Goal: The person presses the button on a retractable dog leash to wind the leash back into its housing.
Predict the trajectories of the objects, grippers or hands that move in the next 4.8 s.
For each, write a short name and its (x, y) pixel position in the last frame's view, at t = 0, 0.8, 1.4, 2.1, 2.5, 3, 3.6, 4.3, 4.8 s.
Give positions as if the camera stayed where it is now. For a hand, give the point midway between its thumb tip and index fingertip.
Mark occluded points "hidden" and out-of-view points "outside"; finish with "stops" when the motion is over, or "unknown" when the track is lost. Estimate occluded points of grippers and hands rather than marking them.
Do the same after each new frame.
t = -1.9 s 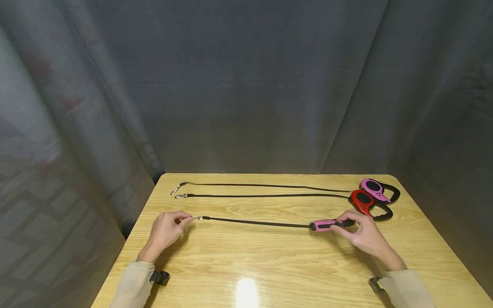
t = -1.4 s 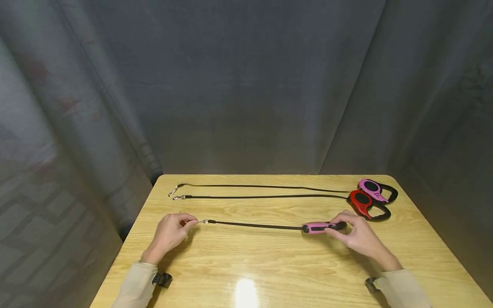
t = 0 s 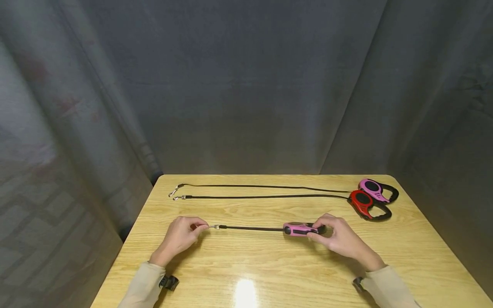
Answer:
pink retractable dog leash: (297, 229) (292, 231) (283, 233) (272, 235) (265, 231) (261, 234) (258, 237) (258, 241) (258, 241)
left hand: (209, 229) (216, 234) (220, 236) (226, 237) (230, 238) (232, 240) (239, 242) (256, 245) (256, 245)
right hand: (314, 238) (308, 239) (299, 241) (288, 244) (282, 244) (276, 246) (274, 258) (278, 251) (281, 245)

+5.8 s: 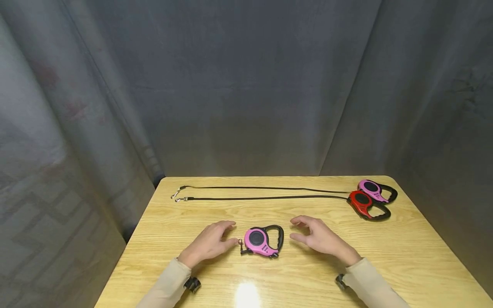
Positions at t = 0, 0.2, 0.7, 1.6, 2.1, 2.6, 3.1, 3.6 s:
left hand: (238, 233) (232, 230) (224, 225) (211, 221) (207, 218) (192, 205) (188, 203) (187, 203)
right hand: (294, 231) (303, 225) (317, 218) (334, 217) (343, 217) (350, 217) (355, 215) (361, 215)

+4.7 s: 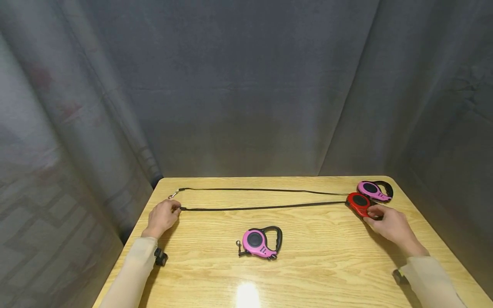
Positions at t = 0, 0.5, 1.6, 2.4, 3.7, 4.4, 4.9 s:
left hand: (180, 210) (182, 214) (181, 219) (178, 212) (170, 210) (173, 204) (173, 207)
right hand: (372, 218) (370, 224) (375, 219) (369, 216) (382, 210) (380, 209) (370, 213)

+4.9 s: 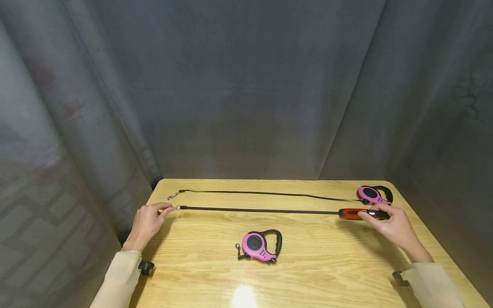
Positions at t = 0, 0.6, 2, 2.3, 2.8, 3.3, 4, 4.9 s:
red retractable dog leash: (353, 214) (344, 217) (328, 218) (326, 218) (323, 218) (322, 219) (320, 218) (316, 220)
left hand: (173, 208) (174, 212) (178, 214) (180, 215) (180, 217) (182, 217) (186, 220) (187, 222)
right hand: (370, 217) (360, 218) (342, 221) (341, 221) (337, 221) (336, 221) (334, 221) (330, 223)

